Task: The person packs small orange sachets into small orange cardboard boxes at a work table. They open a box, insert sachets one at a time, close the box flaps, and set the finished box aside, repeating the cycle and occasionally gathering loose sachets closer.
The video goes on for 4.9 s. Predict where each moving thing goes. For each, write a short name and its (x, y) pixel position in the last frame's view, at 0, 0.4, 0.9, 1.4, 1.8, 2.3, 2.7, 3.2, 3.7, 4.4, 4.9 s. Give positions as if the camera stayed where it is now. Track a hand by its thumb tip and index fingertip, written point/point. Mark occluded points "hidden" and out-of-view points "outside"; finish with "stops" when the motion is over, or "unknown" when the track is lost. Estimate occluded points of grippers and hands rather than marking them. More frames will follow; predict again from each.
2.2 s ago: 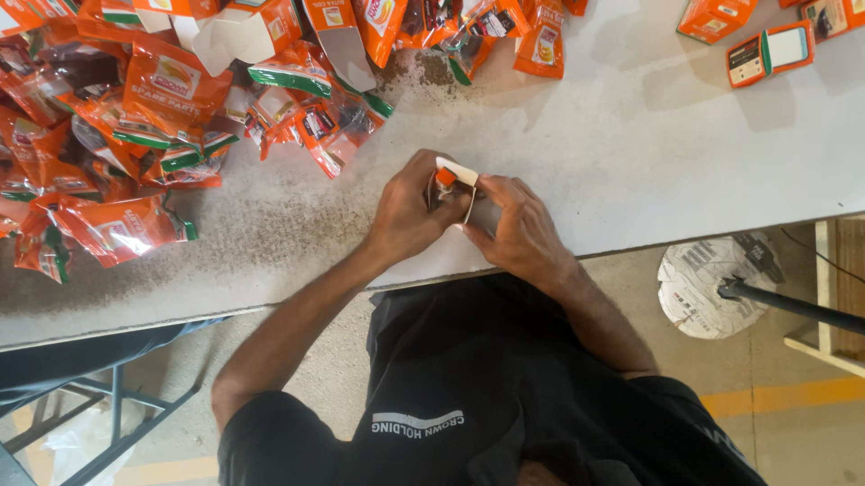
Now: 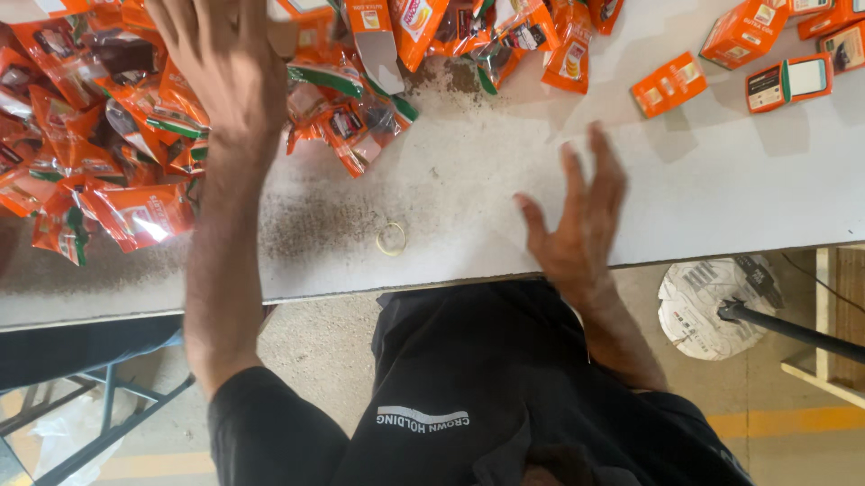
small orange cardboard box: hidden (468, 201) (481, 209) (477, 199) (472, 201) (473, 201) (482, 201) (504, 180) (655, 95) stops
small orange cardboard box: (374, 40) (374, 40) (374, 40) (374, 40) (374, 40) (374, 40) (374, 40) (374, 40) (403, 71) (465, 200) (489, 203)
orange sachet: (369, 132) (385, 112) (448, 234) (485, 206) (478, 206) hidden hidden hidden hidden hidden hidden
orange sachet: (311, 112) (311, 112) (311, 112) (311, 112) (311, 112) (311, 112) (311, 112) (311, 112) (322, 114) (332, 115) (434, 158)
right hand: (516, 191)/(578, 137) (466, 225)/(479, 176) (476, 230)/(486, 189) (479, 229)/(488, 183) (477, 228)/(494, 188) (485, 220)/(482, 193) (482, 216)/(505, 198) (514, 196)/(537, 153) (475, 206)/(510, 153) (462, 223)/(478, 173) (471, 230)/(491, 186)

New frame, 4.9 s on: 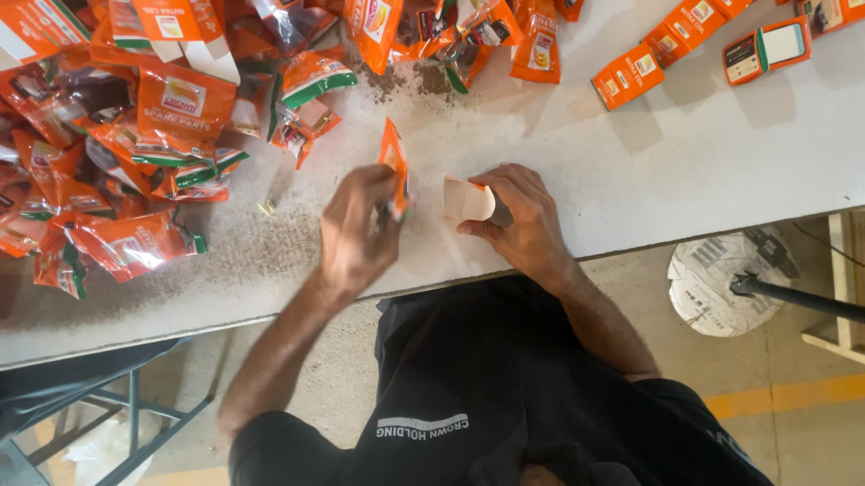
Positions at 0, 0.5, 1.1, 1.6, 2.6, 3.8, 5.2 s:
small orange cardboard box: (472, 201) (480, 207) (463, 197) (465, 200) (455, 197) (458, 195) outside
small orange cardboard box: (182, 28) (182, 28) (182, 28) (182, 28) (182, 28) (182, 28) (187, 51)
orange sachet: (393, 167) (464, 193) (459, 187) (459, 189) (455, 190) hidden hidden
left hand: (400, 208)/(390, 192) (464, 219)/(468, 196) (461, 195)/(453, 177) (453, 192)/(455, 182) (457, 185)/(451, 177) (445, 208)/(459, 179) (224, 40)/(166, 2)
right hand: (459, 229)/(474, 184) (473, 217)/(475, 184) (454, 227)/(470, 180) (457, 226)/(470, 179) (468, 223)/(466, 186) (479, 221)/(466, 196) (492, 191)/(546, 130)

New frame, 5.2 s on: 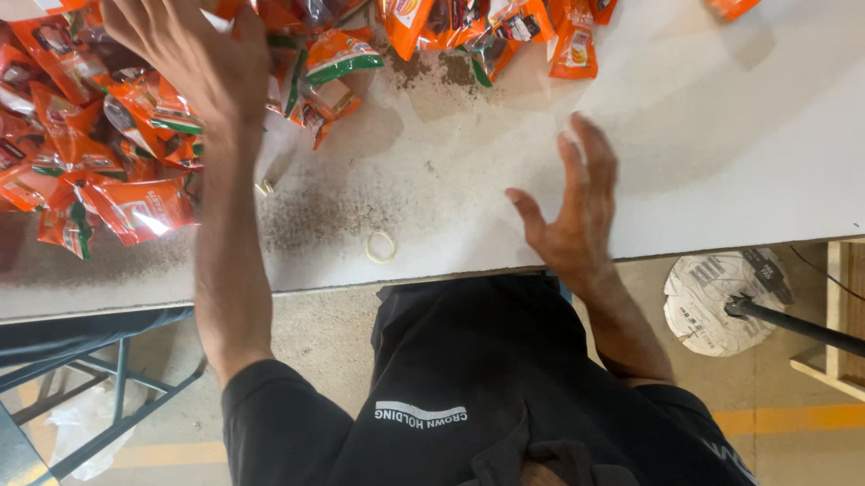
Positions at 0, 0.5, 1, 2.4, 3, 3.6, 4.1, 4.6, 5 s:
small orange cardboard box: (223, 16) (473, 183) (481, 190) (471, 187) (476, 191) (716, 30) (716, 30) hidden hidden
small orange cardboard box: hidden hidden hidden (243, 33) (243, 33) (263, 32) (488, 186) (486, 191) (500, 200)
orange sachet: (324, 109) (333, 99) (476, 214) hidden hidden hidden hidden hidden hidden
orange sachet: (341, 57) (341, 57) (341, 57) (341, 57) (341, 57) (341, 57) (373, 61) (402, 154) (482, 188)
left hand: (252, 11)/outside (337, 116)/(322, 67) (478, 243)/(464, 235) (455, 184)/(464, 172) (472, 230)/(464, 207) (282, 44)/(248, 6) (363, 71)/(353, 27) (384, 169)/(392, 147) (472, 209)/(474, 197)
right hand: (507, 188)/(569, 130) (474, 213)/(489, 163) (479, 215)/(482, 183) (483, 212)/(480, 185) (481, 212)/(503, 185) (510, 186)/(571, 132) (478, 209)/(493, 158) (472, 217)/(493, 172) (481, 211)/(493, 175)

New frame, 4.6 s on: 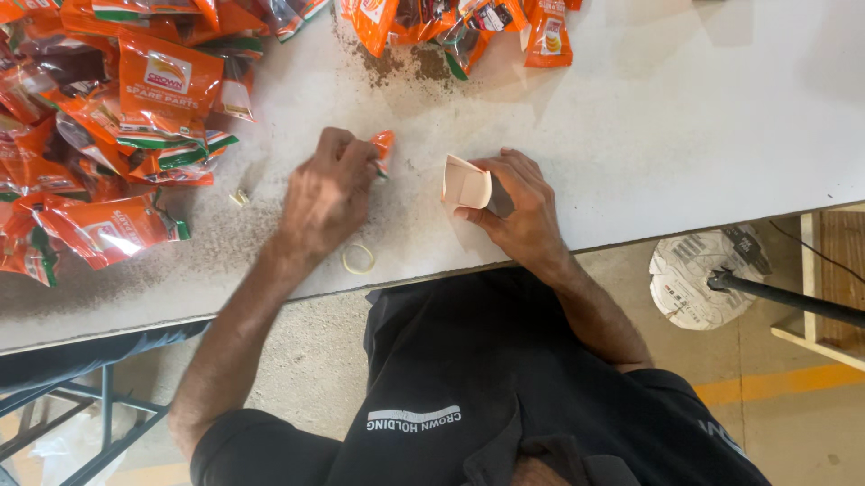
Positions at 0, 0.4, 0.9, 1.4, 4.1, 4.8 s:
small orange cardboard box: (468, 185) (482, 193) (468, 182) (455, 179) (709, 24) (709, 24)
orange sachet: (378, 153) (463, 183) (468, 178) (456, 186) hidden hidden
orange sachet: (374, 22) (374, 22) (374, 22) (374, 22) (374, 22) (393, 98)
left hand: (362, 169)/(369, 146) (455, 204)/(456, 191) (452, 190)/(456, 178) (450, 170)/(444, 163) unknown
right hand: (455, 212)/(474, 165) (464, 205)/(474, 168) (459, 211)/(469, 160) (457, 211)/(474, 163) (490, 189)/(539, 128) (482, 220)/(504, 138)

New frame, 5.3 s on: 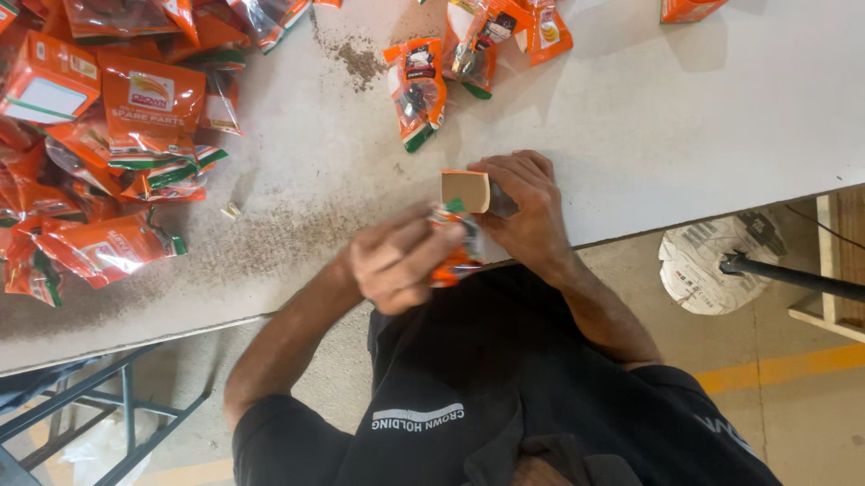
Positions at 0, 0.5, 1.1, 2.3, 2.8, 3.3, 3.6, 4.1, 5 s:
small orange cardboard box: (469, 192) (465, 193) (448, 189) (458, 193) (547, 104) outside stops
small orange cardboard box: hidden hidden hidden hidden hidden hidden (509, 136) (474, 176) (446, 180)
orange sachet: (454, 246) (452, 204) (439, 184) hidden hidden hidden hidden hidden hidden
orange sachet: (416, 90) (416, 90) (416, 90) (416, 90) (416, 90) (416, 90) (402, 68) (430, 183) (451, 185)
left hand: (443, 241)/(421, 244) (448, 206)/(458, 188) (447, 189)/(455, 168) (458, 208)/(444, 200) (358, 94)/(360, 38) (422, 74)/outside (402, 157)/(428, 112) (431, 190)/(420, 171) (447, 179)/(430, 156)
right hand: (467, 211)/(473, 166) (459, 218)/(468, 172) (456, 214)/(458, 175) (460, 208)/(488, 189) (511, 146)/(572, 96) (472, 168)/(525, 119) (490, 169)/(536, 114) (471, 200)/(491, 145) (456, 213)/(481, 149)

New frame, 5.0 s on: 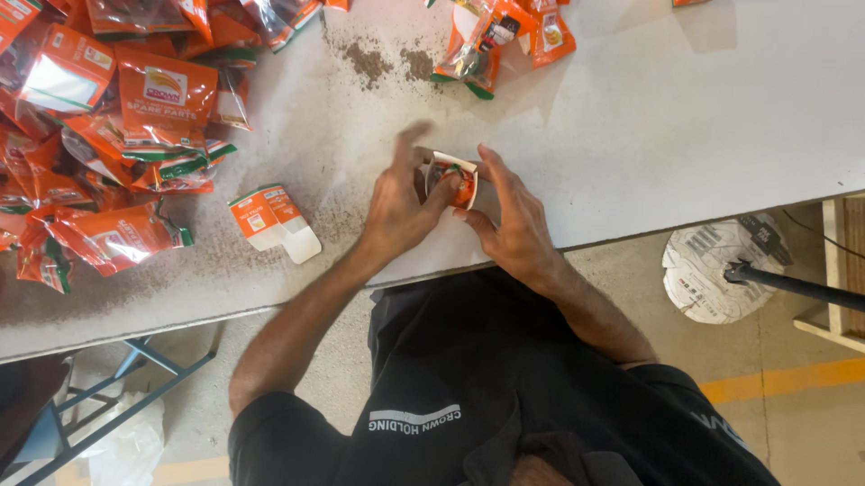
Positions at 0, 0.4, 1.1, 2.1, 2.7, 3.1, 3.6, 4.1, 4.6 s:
small orange cardboard box: (451, 181) (454, 177) (463, 184) (682, 23) stops
small orange cardboard box: (272, 220) (272, 220) (272, 220) (420, 179) (508, 154) (470, 176) (470, 182) (460, 181) (460, 181)
orange sachet: (478, 46) (478, 46) (478, 46) (478, 46) (472, 65) (474, 214) (473, 184) (469, 182) hidden
left hand: (452, 180)/(436, 157) (437, 187)/(453, 166) (456, 210)/(455, 188) (421, 212)/(401, 166) (451, 102)/(455, 47) (463, 213)/(460, 211) (455, 188)/(451, 167) (461, 171)/(451, 164) (460, 172)/(461, 170)
right hand: (460, 214)/(486, 151) (475, 201)/(460, 167) (471, 203)/(484, 182) (443, 231)/(470, 157) (511, 179)/(525, 126) (479, 221)/(465, 163) (465, 216)/(466, 160) (470, 206)/(484, 161) (475, 203)/(470, 172)

